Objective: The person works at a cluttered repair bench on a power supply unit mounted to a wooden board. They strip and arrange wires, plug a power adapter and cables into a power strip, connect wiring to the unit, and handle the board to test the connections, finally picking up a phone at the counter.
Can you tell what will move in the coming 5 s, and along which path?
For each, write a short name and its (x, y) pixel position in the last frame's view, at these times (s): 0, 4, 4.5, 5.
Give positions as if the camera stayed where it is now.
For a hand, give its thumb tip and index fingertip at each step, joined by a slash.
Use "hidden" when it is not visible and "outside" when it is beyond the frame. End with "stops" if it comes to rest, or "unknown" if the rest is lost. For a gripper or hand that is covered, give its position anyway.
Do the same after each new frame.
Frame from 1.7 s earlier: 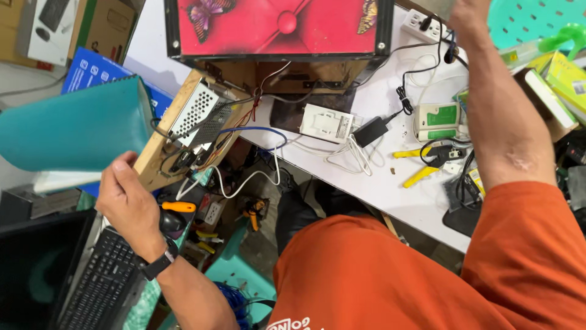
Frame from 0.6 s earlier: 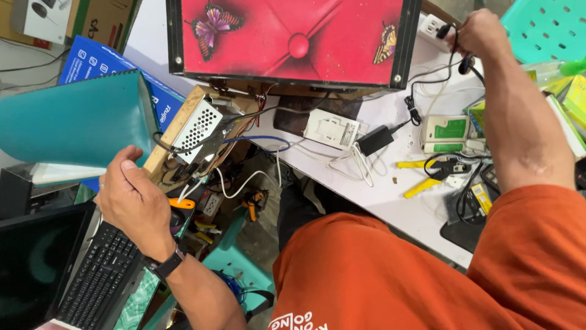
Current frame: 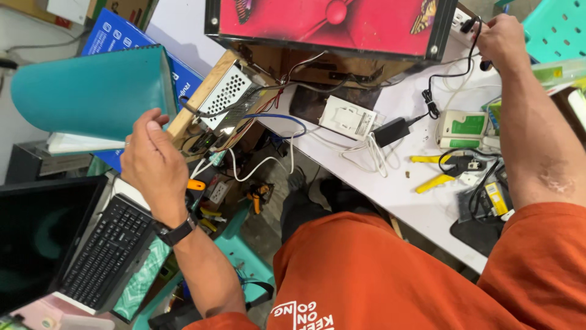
wooden board with mounted power supply: (218, 105) (267, 65) (268, 64) (255, 61)
left hand: (153, 125)/(158, 112) (180, 131)/(180, 118) (177, 132)/(178, 119) (177, 127)/(174, 118)

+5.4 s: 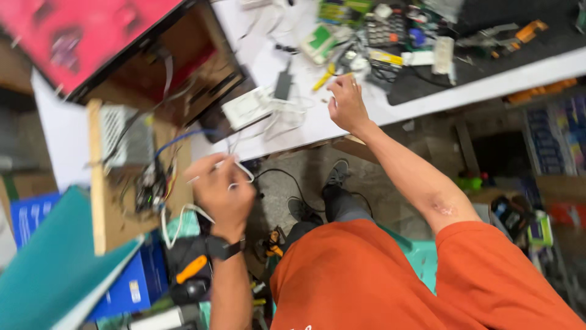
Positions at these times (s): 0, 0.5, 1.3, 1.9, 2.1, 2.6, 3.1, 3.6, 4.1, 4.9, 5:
left hand: (232, 168)/(233, 159) (338, 135)/(336, 105) (349, 131)/(311, 97) (350, 131)/(310, 97) (350, 130)/(311, 96) (352, 129)/(315, 95) (352, 115)/(346, 84) (473, 255)/(477, 255) outside outside outside
right hand: (330, 99)/(325, 85) (376, 121)/(402, 91) (370, 128)/(396, 95) (373, 126)/(396, 96) (371, 127)/(397, 95) (384, 126)/(397, 111) (434, 199)/(440, 197) (489, 310)/(486, 306) outside outside outside

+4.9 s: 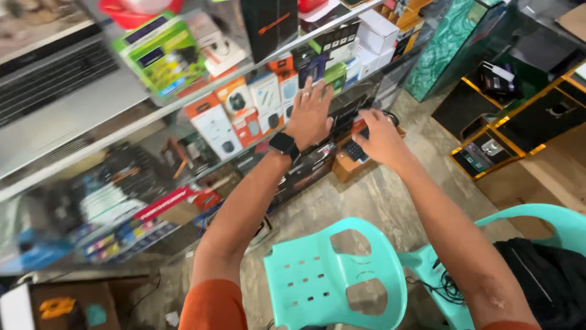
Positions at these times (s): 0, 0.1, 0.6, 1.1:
left hand: (331, 122)/(331, 89) (333, 107)/(331, 70) (326, 57)/(319, 32) (330, 52)/(326, 49)
right hand: (353, 138)/(359, 111) (353, 120)/(360, 93) (343, 59)/(355, 33) (334, 13)/outside

